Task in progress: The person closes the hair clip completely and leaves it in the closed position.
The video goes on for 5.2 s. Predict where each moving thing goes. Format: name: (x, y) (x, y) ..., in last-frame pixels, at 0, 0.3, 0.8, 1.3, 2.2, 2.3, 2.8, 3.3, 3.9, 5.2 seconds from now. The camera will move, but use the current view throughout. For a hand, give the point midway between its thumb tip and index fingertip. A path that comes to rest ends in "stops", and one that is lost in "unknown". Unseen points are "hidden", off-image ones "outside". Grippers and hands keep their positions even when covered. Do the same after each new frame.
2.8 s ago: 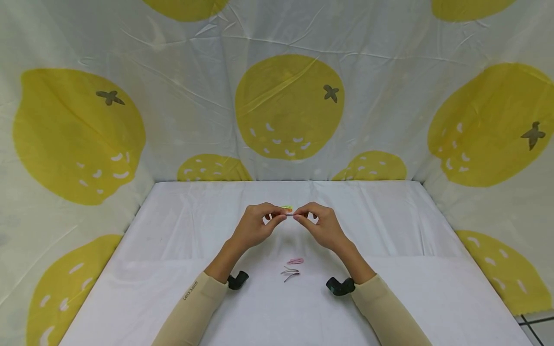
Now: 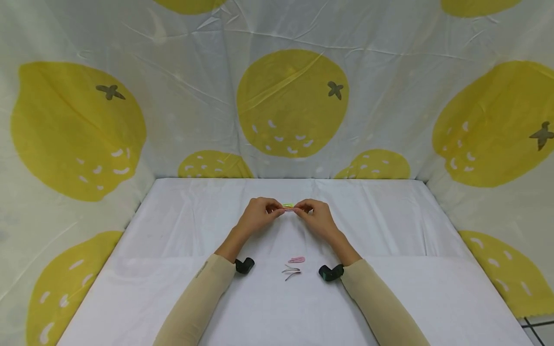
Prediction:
left hand: (278, 211) (277, 213) (275, 214) (275, 213) (274, 212) (274, 212) (273, 213) (266, 214) (263, 215) (271, 241)
right hand: (289, 210) (288, 211) (287, 212) (287, 212) (287, 212) (288, 211) (289, 213) (293, 215) (298, 217) (302, 235)

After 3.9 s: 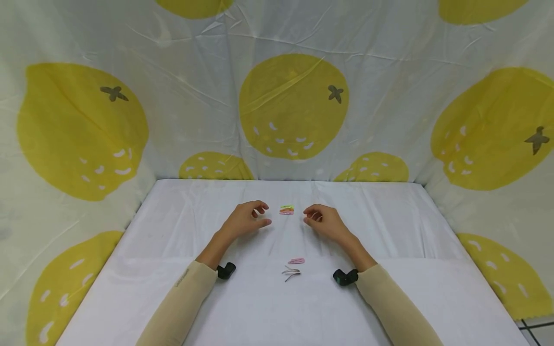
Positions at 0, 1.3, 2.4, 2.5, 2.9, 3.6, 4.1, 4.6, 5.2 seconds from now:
lilac-pink snap hair clip: (296, 260) (296, 260) (296, 260) (296, 260) (296, 260) (296, 261) (294, 254) (291, 250) (291, 240)
left hand: (263, 216) (271, 242) (278, 255) (278, 256) (278, 257) (279, 262) (280, 259) (284, 254) (284, 242)
right hand: (299, 218) (302, 236) (297, 257) (296, 258) (295, 261) (294, 263) (294, 257) (289, 252) (288, 243)

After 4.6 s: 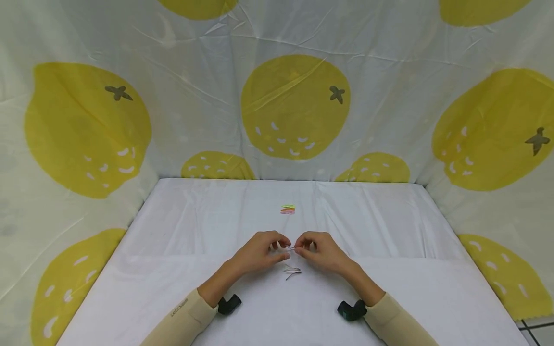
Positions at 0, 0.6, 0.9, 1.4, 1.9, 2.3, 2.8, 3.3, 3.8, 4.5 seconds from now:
lilac-pink snap hair clip: (292, 249) (291, 239) (293, 235) (293, 229) (292, 225) stops
left hand: (285, 252) (285, 241) (285, 237) (286, 231) (285, 228) stops
right hand: (290, 251) (289, 241) (289, 238) (289, 232) (290, 226) stops

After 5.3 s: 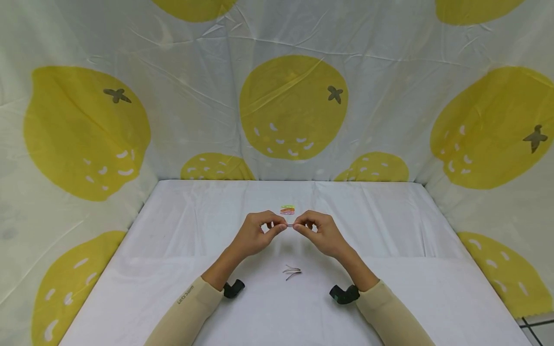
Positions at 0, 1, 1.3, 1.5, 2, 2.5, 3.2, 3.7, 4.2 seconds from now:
left hand: (280, 228) (280, 227) (280, 224) (280, 222) (278, 220) stops
right hand: (289, 228) (291, 226) (291, 222) (291, 220) stops

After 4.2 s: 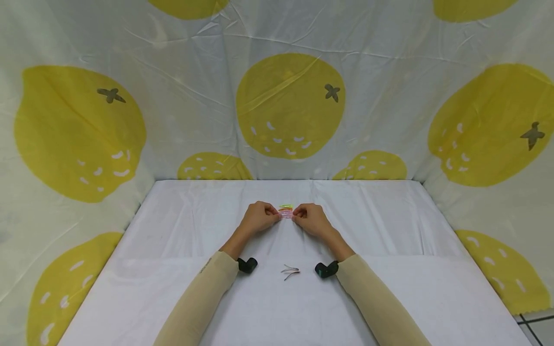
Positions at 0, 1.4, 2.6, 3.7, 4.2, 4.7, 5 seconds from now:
left hand: (273, 218) (269, 224) (268, 240) (276, 263) (275, 269) stops
right hand: (288, 217) (295, 221) (299, 235) (290, 266) (290, 274) stops

